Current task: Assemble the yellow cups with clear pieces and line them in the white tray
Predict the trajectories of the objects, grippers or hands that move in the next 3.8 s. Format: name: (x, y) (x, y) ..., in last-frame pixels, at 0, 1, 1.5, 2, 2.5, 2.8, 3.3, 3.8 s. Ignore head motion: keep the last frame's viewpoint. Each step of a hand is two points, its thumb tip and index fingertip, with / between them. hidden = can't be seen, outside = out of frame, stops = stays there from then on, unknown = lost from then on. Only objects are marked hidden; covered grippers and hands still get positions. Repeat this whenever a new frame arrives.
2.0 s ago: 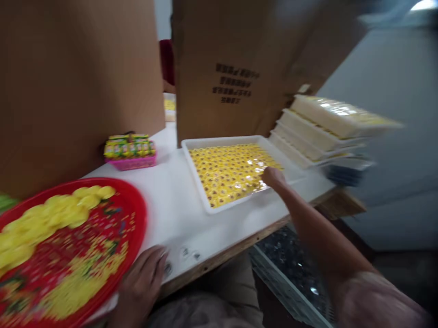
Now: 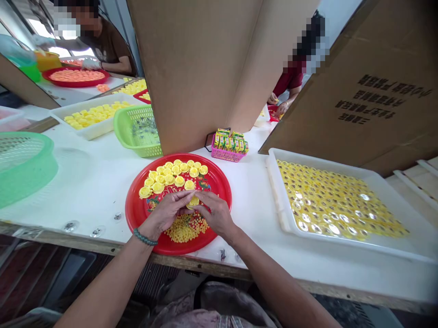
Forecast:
yellow plastic cup: (193, 201) (191, 201) (203, 210) (204, 212) (216, 221) (209, 223) (201, 223) (200, 225)
left hand: (193, 196)/(197, 191) (191, 200)/(190, 195) (198, 208)/(197, 204) (201, 211)/(200, 206) (216, 216)/(215, 212) (211, 218)/(210, 214) (204, 216)/(204, 214) (203, 217)/(203, 215)
right hand: (196, 206)/(190, 194) (205, 223)/(195, 211) (212, 223)/(201, 214) (250, 228)/(244, 226) (227, 221)/(218, 221) (217, 221)/(214, 225) (209, 220)/(208, 225) (208, 224)/(208, 226)

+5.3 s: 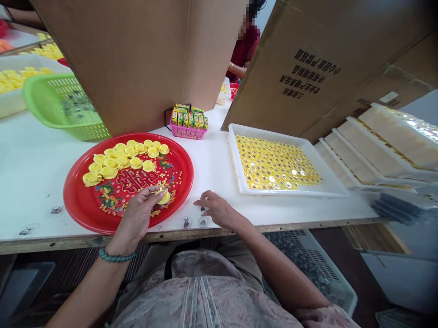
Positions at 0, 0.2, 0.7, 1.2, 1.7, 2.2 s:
yellow plastic cup: (164, 197) (164, 197) (161, 196) (160, 196) (163, 197) (174, 198)
small clear plastic piece: hidden hidden hidden hidden (200, 197) (189, 203)
right hand: (204, 211)/(195, 206) (206, 210)/(203, 210) (196, 197)/(196, 190) (191, 188)/(188, 187) (199, 198)/(198, 191) (189, 203)/(194, 198)

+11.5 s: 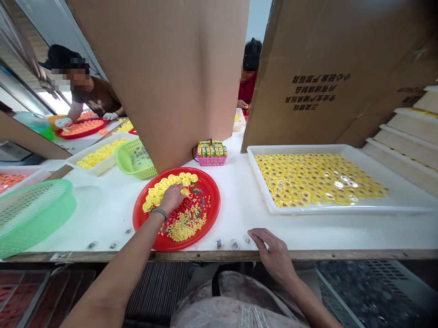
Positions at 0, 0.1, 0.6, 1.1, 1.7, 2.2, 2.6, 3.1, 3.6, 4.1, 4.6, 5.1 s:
yellow plastic cup: (185, 191) (185, 191) (194, 205) (195, 208) (209, 215) (214, 216) (220, 219) (230, 227) (236, 232) stops
left hand: (186, 195)/(185, 189) (186, 194)/(185, 190) (196, 207)/(196, 200) (201, 211)/(199, 207) (206, 210)/(207, 208) (217, 212)/(212, 211) (222, 216)/(221, 215) (236, 227)/(230, 221) (243, 240)/(242, 230) (244, 241)/(247, 231) (248, 243)/(243, 233) (246, 240)/(243, 233)
right hand: (254, 235)/(247, 236) (254, 233)/(248, 234) (218, 215)/(207, 208) (220, 214)/(209, 209) (234, 235)/(230, 233) (237, 233)/(234, 230) (246, 223)/(239, 218) (245, 229)/(242, 224) (241, 232)/(239, 228) (239, 232)/(239, 230) (245, 232)/(245, 235) (244, 232)/(244, 234)

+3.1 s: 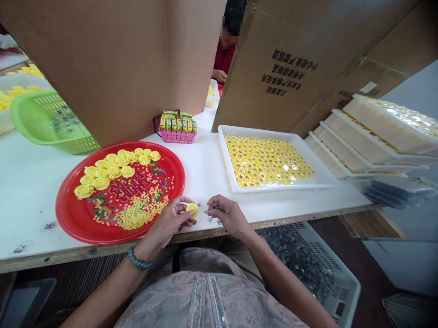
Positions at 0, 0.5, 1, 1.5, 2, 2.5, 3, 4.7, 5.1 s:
yellow plastic cup: (192, 211) (198, 215) (197, 214) (200, 216) (198, 215) (202, 215) (204, 214) (273, 180) hidden
left hand: (198, 210)/(193, 204) (204, 223)/(205, 212) (206, 223)/(209, 213) (210, 225)/(206, 215) (208, 223)/(205, 215) (212, 223)/(208, 215) (212, 220)/(206, 208) (206, 214)/(208, 210) (190, 216)/(192, 211)
right hand: (208, 211)/(206, 205) (204, 214)/(202, 210) (202, 214)/(201, 213) (208, 215)/(208, 217) (206, 215)/(206, 217) (210, 212)/(209, 215) (209, 213)/(210, 209) (274, 180)/(275, 181) (221, 207)/(217, 207)

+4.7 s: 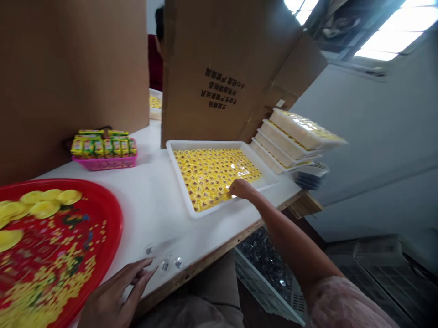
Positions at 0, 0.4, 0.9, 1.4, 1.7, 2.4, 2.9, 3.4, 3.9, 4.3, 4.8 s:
yellow plastic cup: (45, 209) (45, 209) (32, 225) (68, 232) (75, 241) (90, 248) (87, 248) (91, 245) (103, 247) (106, 249) (102, 246)
left hand: (151, 273)/(156, 262) (123, 287)/(129, 274) outside (58, 250)/(41, 245) (46, 271)/(42, 251) (27, 281)/(32, 266) (31, 273)/(44, 257) (11, 284)/(39, 255) (33, 279)/(63, 251) (39, 279)/(65, 254) (54, 278)/(64, 254)
right hand: (231, 192)/(233, 192) (175, 248)/(171, 249) (166, 253)/(164, 251) (157, 251)/(153, 244) (146, 255)/(145, 255) (54, 267)/(63, 259) (53, 264)/(64, 264) (55, 266)/(51, 261) (56, 267)/(57, 265) (55, 267)/(38, 279) (64, 263)/(65, 256)

